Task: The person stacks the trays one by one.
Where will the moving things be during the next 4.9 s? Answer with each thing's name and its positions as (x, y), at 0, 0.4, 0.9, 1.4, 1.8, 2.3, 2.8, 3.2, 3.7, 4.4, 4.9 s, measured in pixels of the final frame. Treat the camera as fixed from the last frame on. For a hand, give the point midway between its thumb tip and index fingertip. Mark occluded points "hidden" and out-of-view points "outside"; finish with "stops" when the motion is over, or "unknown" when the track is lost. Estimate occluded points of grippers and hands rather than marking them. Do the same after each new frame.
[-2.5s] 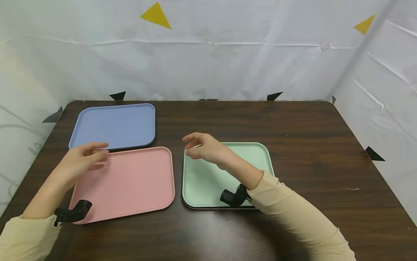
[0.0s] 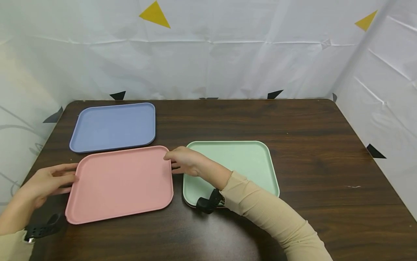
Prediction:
pink tray: (122, 182) (119, 179) (122, 169) (137, 161) (154, 158) (176, 159) (195, 161) (210, 164) (224, 165) (231, 169) (232, 170)
right hand: (169, 155) (171, 151) (175, 148) (189, 142) (204, 138) (225, 140) (240, 146) (252, 148) (264, 148) (269, 152) (269, 153)

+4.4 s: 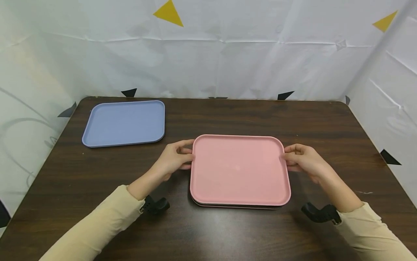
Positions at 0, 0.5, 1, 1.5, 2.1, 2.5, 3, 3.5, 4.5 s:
left hand: (197, 148) (198, 149) (198, 149) (198, 149) (198, 150) (195, 148) (167, 137) (136, 130) (90, 133)
right hand: (278, 153) (279, 155) (277, 156) (277, 157) (277, 158) (277, 158) (277, 155) (277, 147) (265, 135)

